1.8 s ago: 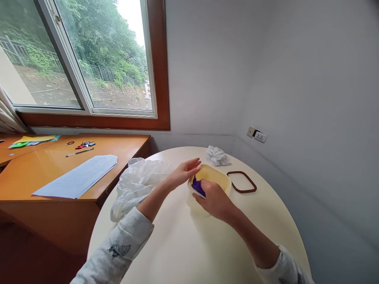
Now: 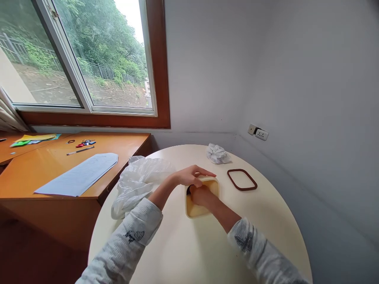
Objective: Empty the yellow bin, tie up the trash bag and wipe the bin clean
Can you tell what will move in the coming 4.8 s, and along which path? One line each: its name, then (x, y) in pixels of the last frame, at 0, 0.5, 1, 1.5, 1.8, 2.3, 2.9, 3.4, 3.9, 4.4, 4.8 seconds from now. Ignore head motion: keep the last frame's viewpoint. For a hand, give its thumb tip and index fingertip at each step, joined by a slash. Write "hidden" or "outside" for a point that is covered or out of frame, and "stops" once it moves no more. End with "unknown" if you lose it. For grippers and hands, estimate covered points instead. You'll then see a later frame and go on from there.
yellow plastic bin: (203, 197) (199, 189) (202, 173) (206, 182) (208, 186) (211, 186) (214, 195) stops
purple cloth: hidden (195, 206) (193, 189) (191, 192) (195, 192) (199, 190) (209, 205) (233, 164) (190, 182) (246, 204) (208, 173)
left hand: (198, 185)/(216, 178) (197, 177)/(214, 173) (197, 167)/(197, 153) (202, 170)/(208, 165) (207, 173)/(212, 169) (211, 172)/(215, 169) (212, 177)/(212, 182) (196, 175)/(191, 162) unknown

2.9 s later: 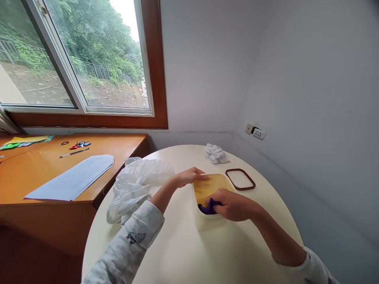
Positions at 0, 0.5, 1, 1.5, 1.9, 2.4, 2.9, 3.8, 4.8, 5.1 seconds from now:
yellow plastic bin: (212, 197) (213, 201) (212, 200) (210, 198) (212, 199) (205, 193) (189, 184) (186, 178) stops
purple cloth: (208, 207) (231, 165) (188, 185) (245, 206) (207, 175) (229, 195) (244, 169) (226, 196) (212, 246) (217, 256)
brown square bin rim: (240, 179) (240, 179) (240, 179) (240, 179) (240, 179) (240, 179) (240, 179) (242, 195) (219, 220) (216, 224)
left hand: (210, 178)/(210, 184) (194, 177)/(189, 164) unknown
right hand: (217, 206)/(221, 211) (236, 166)/(227, 161) (203, 186)/(186, 179) (240, 192)/(241, 203) (217, 168)/(205, 169) (239, 208)/(227, 194) (247, 171)/(241, 169) (230, 194)/(226, 187) (222, 250)/(212, 237) (225, 251)/(214, 244)

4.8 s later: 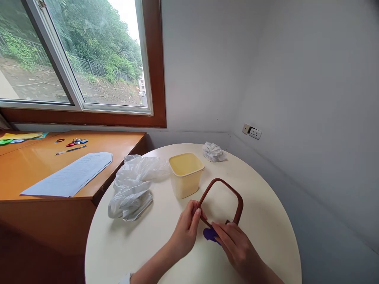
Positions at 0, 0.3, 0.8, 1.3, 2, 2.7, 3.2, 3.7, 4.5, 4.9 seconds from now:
purple cloth: (211, 234) (216, 243) (206, 235) (209, 233) (221, 207) (237, 189) (236, 192) (243, 194) stops
brown square bin rim: (220, 205) (217, 210) (215, 204) (214, 203) (209, 224) (209, 221) (209, 219) (210, 215) (242, 189) (240, 192)
left hand: (200, 207)/(202, 214) (197, 204)/(198, 212) (201, 205)/(200, 219) (195, 198)/(200, 208) (195, 197)/(193, 211) (193, 195)/(194, 211) (193, 197)/(194, 208) (194, 198)/(196, 205) (197, 202)/(200, 206) (202, 217)/(199, 224)
right hand: (221, 238)/(212, 226) (224, 239)/(214, 233) (213, 229)/(207, 224) (215, 233)/(211, 228) (229, 215)/(217, 215) (245, 181)/(236, 181) (237, 186)/(238, 181) (230, 189)/(227, 182) (256, 191)/(256, 185) (256, 190)/(259, 187)

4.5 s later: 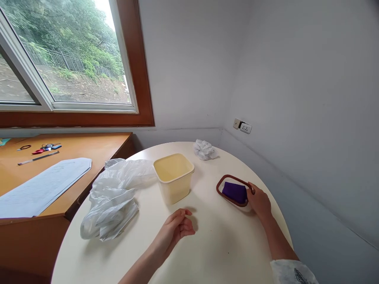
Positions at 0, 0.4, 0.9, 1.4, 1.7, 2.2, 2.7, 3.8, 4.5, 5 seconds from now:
brown square bin rim: (235, 190) (231, 198) (232, 219) stops
loose white plastic bag: (114, 197) (114, 197) (113, 193) (121, 226) (115, 225) (162, 223) (173, 217) (185, 225) (242, 141) (201, 144)
left hand: (187, 210)/(191, 215) (192, 229)/(189, 238) (124, 209)/(118, 200) (150, 240)/(150, 240) (152, 257)/(157, 216) (126, 242)/(140, 232) (114, 245)/(127, 236) (130, 268)/(143, 258) (130, 190)/(127, 173) (140, 175)/(140, 170)
right hand: (249, 188)/(248, 182) (249, 188)/(252, 184) (247, 188)/(245, 183) (167, 269)/(168, 216) (170, 243)/(159, 232) (201, 206)/(200, 205) (214, 198)/(214, 199) (181, 237)/(172, 239) (254, 134)/(255, 135) (196, 145)/(200, 139)

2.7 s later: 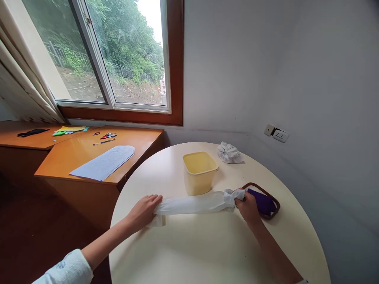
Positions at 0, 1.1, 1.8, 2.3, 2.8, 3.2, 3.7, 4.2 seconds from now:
loose white plastic bag: (195, 204) (207, 211) (272, 145) (229, 144) (207, 153) (202, 148) (198, 152) (200, 176)
left hand: (150, 212)/(159, 208) (163, 228)/(173, 225) (169, 171)/(168, 158) (177, 161)/(177, 157) (201, 151)/(200, 152) (188, 141)/(194, 148) (182, 147)/(180, 143) (148, 169)/(150, 167)
right hand: (235, 198)/(235, 198) (204, 217)/(195, 219) (287, 139)/(289, 141) (224, 144)/(228, 139) unknown

